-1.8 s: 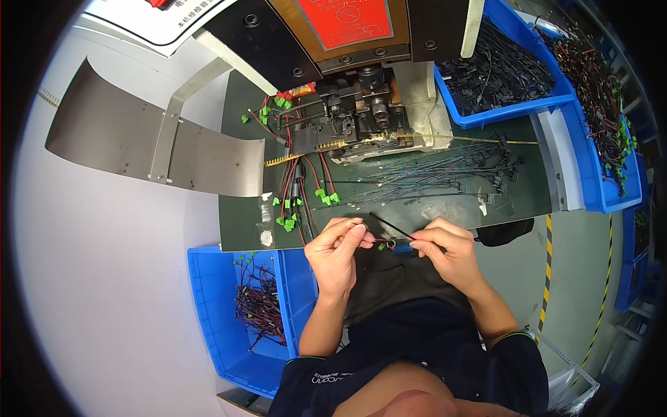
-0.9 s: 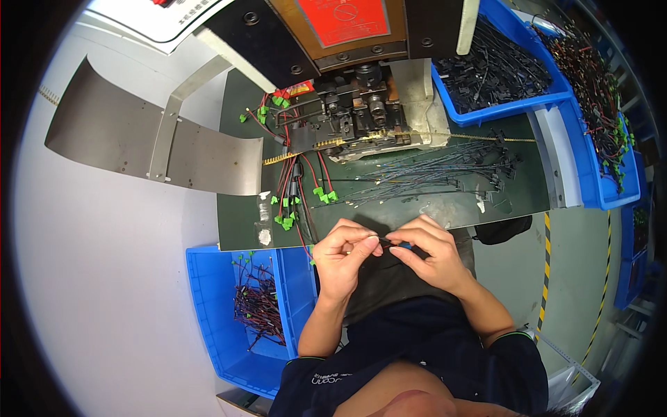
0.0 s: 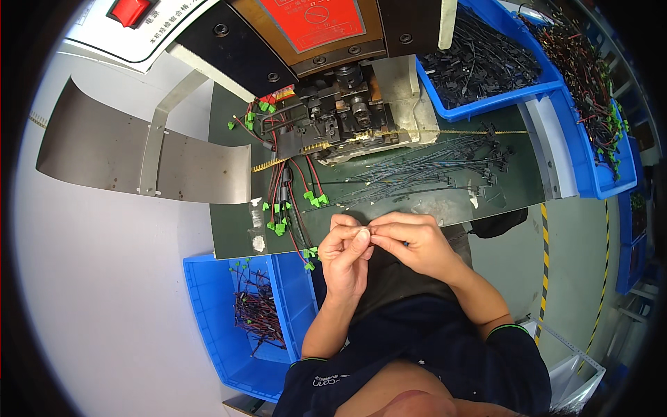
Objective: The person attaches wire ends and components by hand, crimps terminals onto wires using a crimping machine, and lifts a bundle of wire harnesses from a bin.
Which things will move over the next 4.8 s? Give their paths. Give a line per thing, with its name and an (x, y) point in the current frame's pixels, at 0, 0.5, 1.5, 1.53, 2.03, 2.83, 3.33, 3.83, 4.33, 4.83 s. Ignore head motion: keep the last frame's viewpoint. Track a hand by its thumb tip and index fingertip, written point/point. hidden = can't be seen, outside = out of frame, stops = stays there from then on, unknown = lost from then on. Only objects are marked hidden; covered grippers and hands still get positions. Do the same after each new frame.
red and black wire harness with green connectors: (372, 236) (376, 241) (389, 237) (390, 236) (395, 215) (395, 204) (421, 208) (598, 113) hidden hidden
black lead wire with plug: (384, 244) (389, 254) (394, 236) (395, 235) (389, 205) (390, 194) (428, 194) hidden hidden hidden
left hand: (361, 232)/(360, 233) (368, 231)/(371, 225) (369, 234)/(374, 232) (362, 231)/(366, 231) (290, 181)/(288, 166) (291, 194)/(287, 181) (305, 190)/(299, 174) (289, 193)/(287, 182) (290, 185)/(282, 183) (281, 183)/(273, 180)
right hand: (377, 237)/(374, 230) (381, 236)/(379, 231) (386, 219)/(382, 217) (389, 214)/(384, 213) (382, 163)/(375, 166) (380, 145)/(375, 154) (436, 188)/(424, 198) (608, 114)/(612, 113) (549, 247)/(554, 243) (489, 271)/(492, 269)

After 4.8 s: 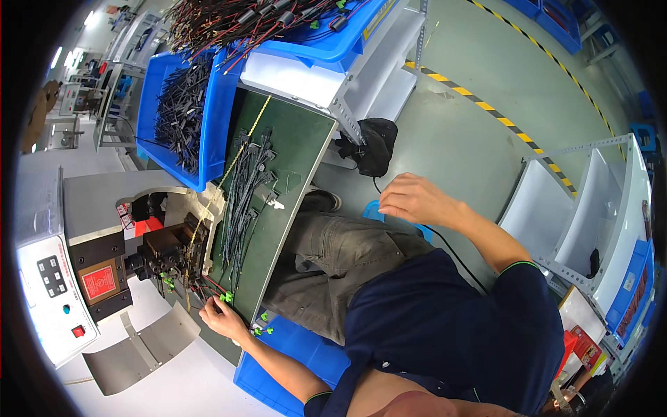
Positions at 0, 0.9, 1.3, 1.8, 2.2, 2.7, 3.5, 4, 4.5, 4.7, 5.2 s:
red and black wire harness with green connectors: hidden (212, 332) (247, 381) (262, 286) (265, 274) (258, 279) (256, 279) (257, 283) (263, 276) stops
black lead wire with plug: hidden hidden (241, 241) (250, 267) (268, 268) (257, 275) (256, 276) (261, 283) (275, 281) stops
left hand: (215, 298)/(211, 299) (216, 343)/(213, 340) (233, 382)/(231, 382) (244, 294)/(242, 288) (256, 278)/(253, 274) (253, 280)/(251, 274) (250, 280)/(250, 276) (249, 285)/(245, 281) (231, 298)/(240, 284) (251, 286)/(249, 280) (256, 284)/(250, 279)
right hand: (383, 213)/(388, 206) (265, 241)/(259, 238) (239, 238)/(245, 230) (264, 260)/(270, 258) (272, 272)/(265, 266) (260, 276)/(256, 272) (259, 274)/(256, 269) (265, 286)/(260, 283) (269, 277)/(265, 276) stops

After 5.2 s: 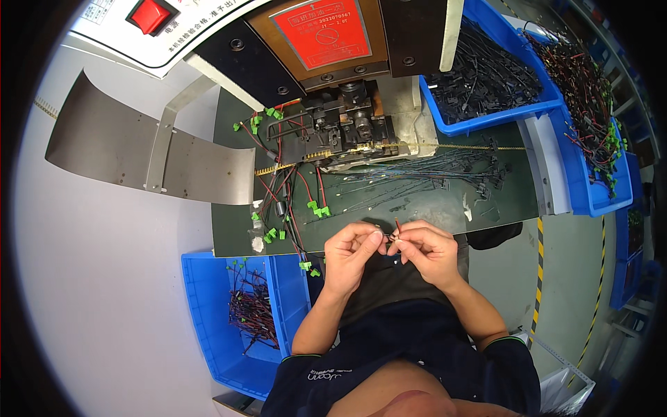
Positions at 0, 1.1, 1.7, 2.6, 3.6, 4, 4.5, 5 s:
red and black wire harness with green connectors: (393, 240) (401, 263) (393, 268) (371, 250) (384, 249) (387, 250) (391, 245) (390, 229)
black lead wire with plug: (396, 252) (399, 275) (389, 262) (371, 241) (377, 228) (380, 227) (390, 235) (393, 215)
left hand: (377, 237)/(378, 228) (374, 263)/(375, 233) (375, 272)/(372, 265) (364, 246)/(362, 238) (368, 233)/(370, 223) (369, 232)/(373, 222) (364, 227)/(367, 220) (290, 205)/(283, 197)
right hand: (401, 243)/(397, 238) (408, 267)/(403, 264) (434, 267)/(432, 266) (375, 245)/(375, 240) (377, 236)/(376, 240) (381, 234)/(379, 238) (381, 221)/(377, 225) (383, 179)/(376, 184)

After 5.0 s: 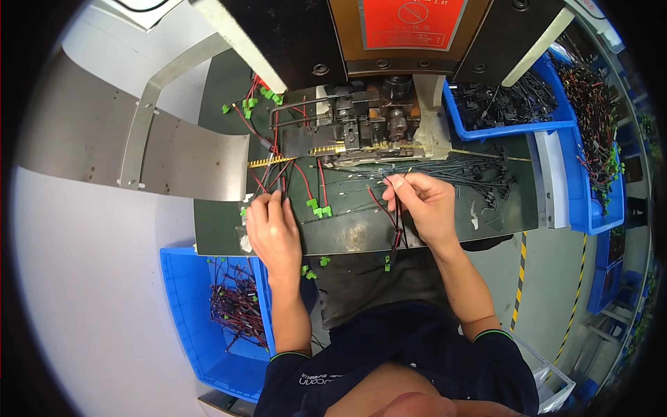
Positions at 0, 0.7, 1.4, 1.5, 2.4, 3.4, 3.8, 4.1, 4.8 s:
red and black wire harness with green connectors: (398, 234) (395, 218) (407, 233) (472, 252) hidden hidden hidden hidden hidden
black lead wire with plug: (402, 219) (401, 206) (417, 205) (469, 225) hidden hidden hidden hidden hidden
red and black wire harness with green connectors: hidden hidden hidden hidden (267, 200) (248, 292) (370, 262) (375, 250) (385, 248)
black lead wire with plug: hidden hidden hidden hidden hidden (468, 253) (391, 250) (402, 241) (400, 244)
left hand: (285, 201)/(278, 192) (283, 199)/(278, 195) (311, 190)/(302, 174) (307, 184)/(300, 168) (272, 216)/(262, 197) (224, 284)/(224, 281) (343, 250)/(347, 247) (366, 242)/(366, 235) (357, 232)/(358, 224)
right hand: (394, 180)/(385, 185) (396, 153)/(385, 161) (434, 199)/(422, 207) (476, 227)/(465, 231) (429, 185)/(428, 178) (476, 216)/(469, 212) (388, 246)/(382, 239) (379, 246)/(377, 243) (393, 240)/(389, 229)

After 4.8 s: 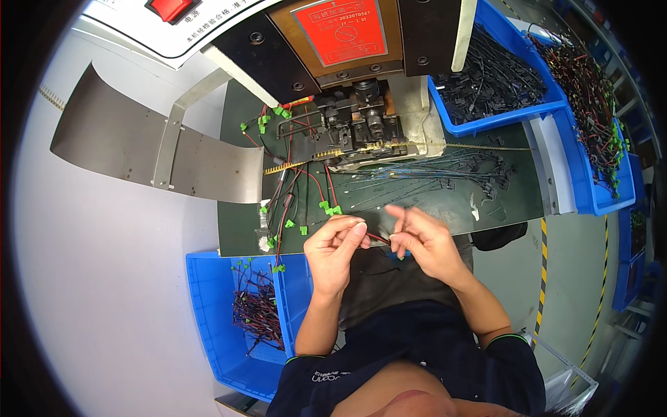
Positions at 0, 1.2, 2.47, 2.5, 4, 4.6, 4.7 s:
red and black wire harness with green connectors: (386, 242) (382, 247) (394, 246) (397, 245) (391, 209) (626, 200) (637, 157)
black lead wire with plug: (400, 238) (380, 234) (396, 234) (397, 234) (391, 199) hidden hidden
red and black wire harness with green connectors: hidden hidden hidden hidden (267, 264) (335, 255) (339, 250)
left hand: (360, 227)/(360, 220) (370, 232)/(366, 229) (372, 238)/(374, 232) (366, 236)/(368, 231) (272, 246)/(269, 248) (324, 251)/(326, 245) (328, 246)/(329, 241)
right hand: (393, 234)/(389, 224) (384, 230)/(382, 229) (387, 224)/(381, 226) (389, 221)/(384, 222) (387, 155)/(380, 166) (623, 185)/(617, 193) (633, 148)/(632, 155)

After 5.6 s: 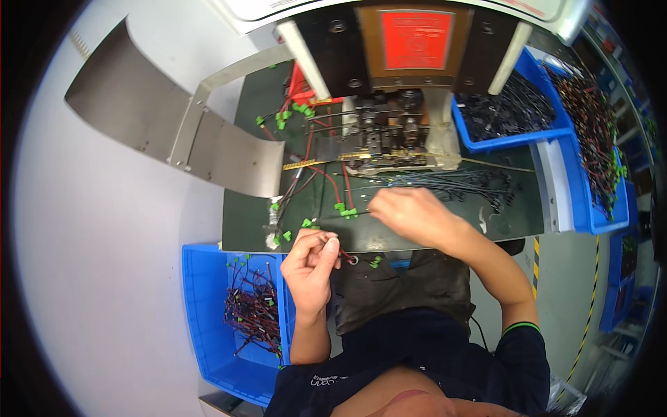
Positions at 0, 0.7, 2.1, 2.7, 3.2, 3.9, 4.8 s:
red and black wire harness with green connectors: (349, 259) (371, 248) (379, 250) (392, 264) (397, 258) (383, 255) (388, 251)
black lead wire with plug: (367, 213) (399, 245) (409, 238) (411, 240) (411, 231) (392, 255) (391, 257)
left hand: (334, 242)/(331, 236) (361, 239)/(365, 231) (366, 239)/(368, 233) (373, 267)/(361, 247) (382, 273)/(382, 264) (365, 244)/(360, 232) (384, 244)/(378, 242)
right hand: (381, 213)/(382, 208) (372, 255)/(372, 244) (386, 246)/(385, 245) (388, 255)/(383, 255) (401, 238)/(383, 238) (396, 260)/(399, 258) (394, 246)/(390, 243)

